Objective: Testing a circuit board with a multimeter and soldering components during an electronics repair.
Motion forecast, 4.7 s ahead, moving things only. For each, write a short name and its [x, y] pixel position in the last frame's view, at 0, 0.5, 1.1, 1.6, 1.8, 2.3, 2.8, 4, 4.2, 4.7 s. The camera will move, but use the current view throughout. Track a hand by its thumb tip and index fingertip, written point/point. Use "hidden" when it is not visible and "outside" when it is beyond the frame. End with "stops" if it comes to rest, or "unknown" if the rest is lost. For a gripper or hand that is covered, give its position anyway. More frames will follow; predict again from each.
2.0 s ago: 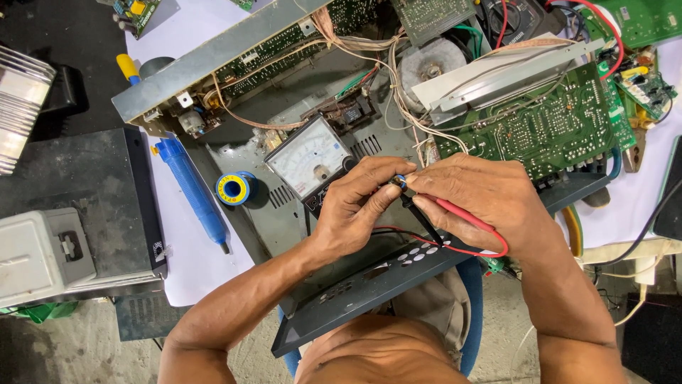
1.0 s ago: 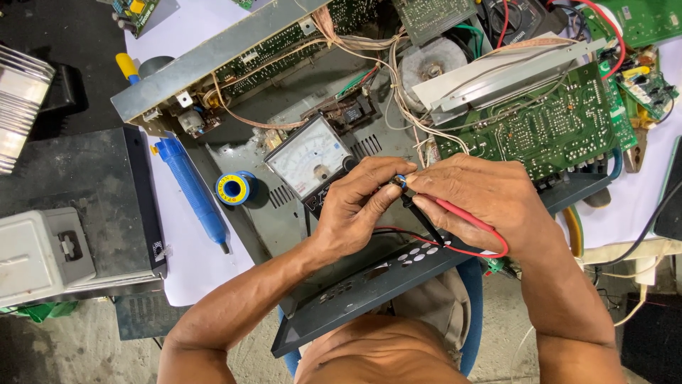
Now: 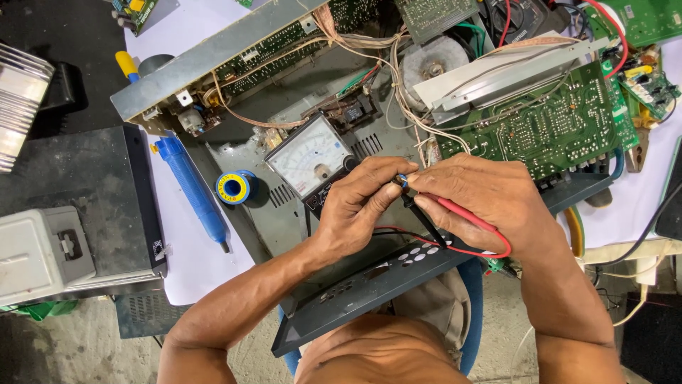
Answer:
small blue electronic component: [402, 179] [400, 180] [398, 180] [395, 185] [395, 180] [383, 169] [382, 172] [382, 187] stops
red multimeter probe: [460, 211] [460, 210] [459, 209] [454, 212] [456, 211] [451, 205] [439, 214] [449, 217] stops
black multimeter probe: [425, 222] [425, 222] [425, 224] [421, 220] [418, 218] [413, 210] [407, 186] [404, 201] stops
left hand: [396, 190]/[412, 166] [395, 189]/[412, 166] [393, 189]/[410, 168] [391, 193]/[403, 173] [391, 190]/[404, 160] [379, 179]/[392, 156] [389, 186]/[387, 151] [389, 199]/[388, 155] [390, 197]/[390, 161] [388, 198]/[391, 161]
right hand: [415, 199]/[414, 185] [418, 199]/[415, 188] [417, 202]/[414, 186] [412, 205]/[408, 189] [412, 204]/[409, 188] [414, 189]/[407, 177] [407, 191]/[404, 178] [407, 207]/[401, 189] stops

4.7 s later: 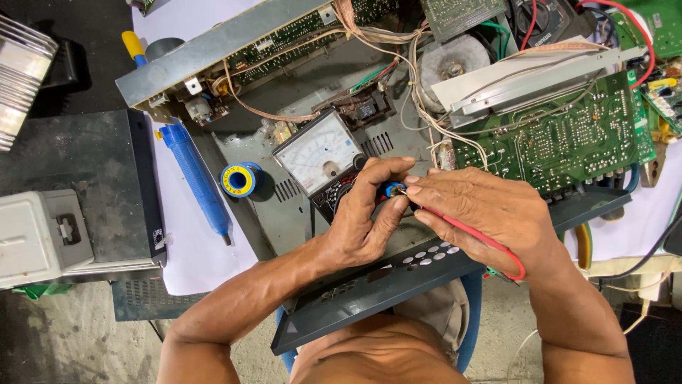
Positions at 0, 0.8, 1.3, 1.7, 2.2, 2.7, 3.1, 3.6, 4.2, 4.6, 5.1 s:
black multimeter probe: [415, 207] [421, 224] [431, 230] [432, 230] [432, 231] [421, 200] [419, 193] stops
left hand: [400, 203]/[405, 164] [402, 209]/[413, 173] [403, 210]/[414, 175] [403, 210]/[414, 175] [402, 209]/[415, 175] [390, 197]/[397, 146] [402, 194]/[404, 157] [400, 194]/[405, 154] [405, 189]/[397, 151] [401, 189]/[382, 149] [403, 192]/[399, 165]
right hand: [418, 217]/[414, 196] [426, 222]/[420, 198] [426, 222]/[421, 201] [426, 222]/[420, 201] [426, 221]/[420, 199] [428, 215]/[419, 186] [424, 209]/[420, 184] [426, 208]/[419, 185] [426, 209]/[419, 186] [424, 214]/[416, 186] [424, 206]/[423, 187]

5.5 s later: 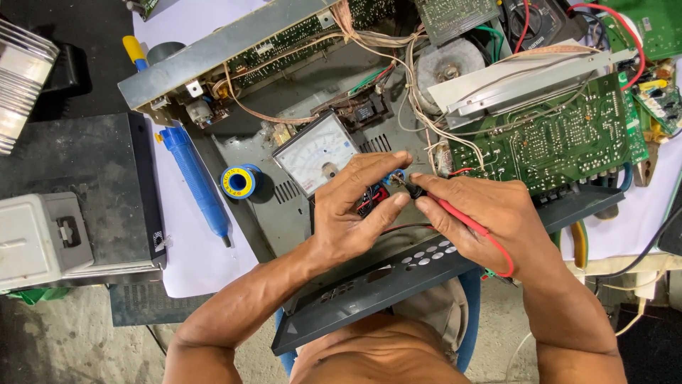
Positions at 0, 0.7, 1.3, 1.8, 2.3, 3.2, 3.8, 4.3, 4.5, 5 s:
small blue electronic component: [393, 178] [384, 179] [382, 174] [389, 178] [382, 184] [390, 189] stops
red multimeter probe: [458, 214] [446, 212] [450, 192] [464, 200] [463, 203] [460, 209] stops
left hand: [405, 196]/[400, 160] [397, 188]/[394, 168] [393, 182]/[389, 157] [396, 187]/[401, 165] [392, 191]/[398, 173] [401, 197]/[405, 177] [402, 200]/[407, 180] stops
right hand: [424, 201]/[419, 184] [416, 213]/[413, 187] [431, 195]/[431, 163] [432, 200]/[432, 179] [428, 201]/[430, 181] [428, 208]/[422, 191] stops

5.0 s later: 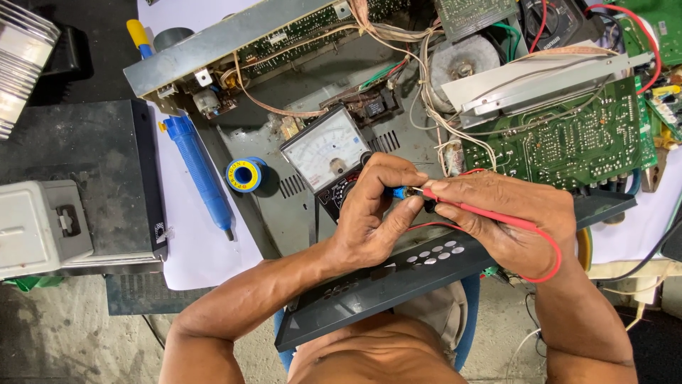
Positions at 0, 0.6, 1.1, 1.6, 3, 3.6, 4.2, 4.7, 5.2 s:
small blue electronic component: [404, 192] [403, 192] [403, 192] [402, 193] [403, 194] [336, 209] hidden hidden hidden
red multimeter probe: [480, 211] [479, 212] [478, 213] [479, 212] [480, 212] [466, 288] [584, 332] [579, 206] [573, 203]
black multimeter probe: [429, 206] [429, 206] [428, 206] [428, 208] [432, 211] [420, 279] [457, 237] [481, 209] [483, 206]
left hand: [414, 200]/[419, 182] [414, 200]/[419, 182] [413, 200]/[417, 184] [412, 201]/[417, 183] [414, 204]/[419, 185] [352, 213]/[350, 199] [424, 212]/[423, 195] [501, 207]/[518, 186] [506, 202]/[520, 182]
right hand: [442, 210]/[439, 191] [441, 211]/[439, 192] [440, 211]/[438, 191] [438, 212]/[437, 192] [442, 211]/[441, 193] [429, 289]/[433, 264] [533, 298]/[518, 234] [550, 189]/[552, 186] [546, 186]/[545, 186]

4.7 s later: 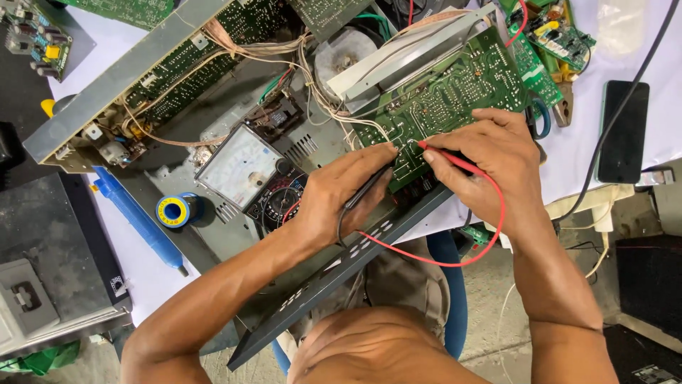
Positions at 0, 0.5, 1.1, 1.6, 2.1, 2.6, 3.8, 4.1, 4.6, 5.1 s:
red multimeter probe: [452, 159] [449, 157] [445, 154] [448, 158] [444, 161] [443, 160] [436, 136] stops
black multimeter probe: [369, 186] [372, 182] [368, 182] [368, 182] [372, 172] stops
left hand: [386, 178]/[394, 155] [391, 173]/[394, 151] [385, 171]/[391, 152] [389, 171]/[393, 152] [392, 163]/[396, 144] [393, 163]/[396, 142] [383, 159]/[383, 136] stops
right hand: [422, 150]/[425, 147] [423, 148]/[422, 148] [422, 146]/[420, 141] [424, 146]/[424, 144] [418, 152]/[420, 152] [417, 154]/[419, 151] [410, 133]/[412, 121] [408, 135]/[410, 127] stops

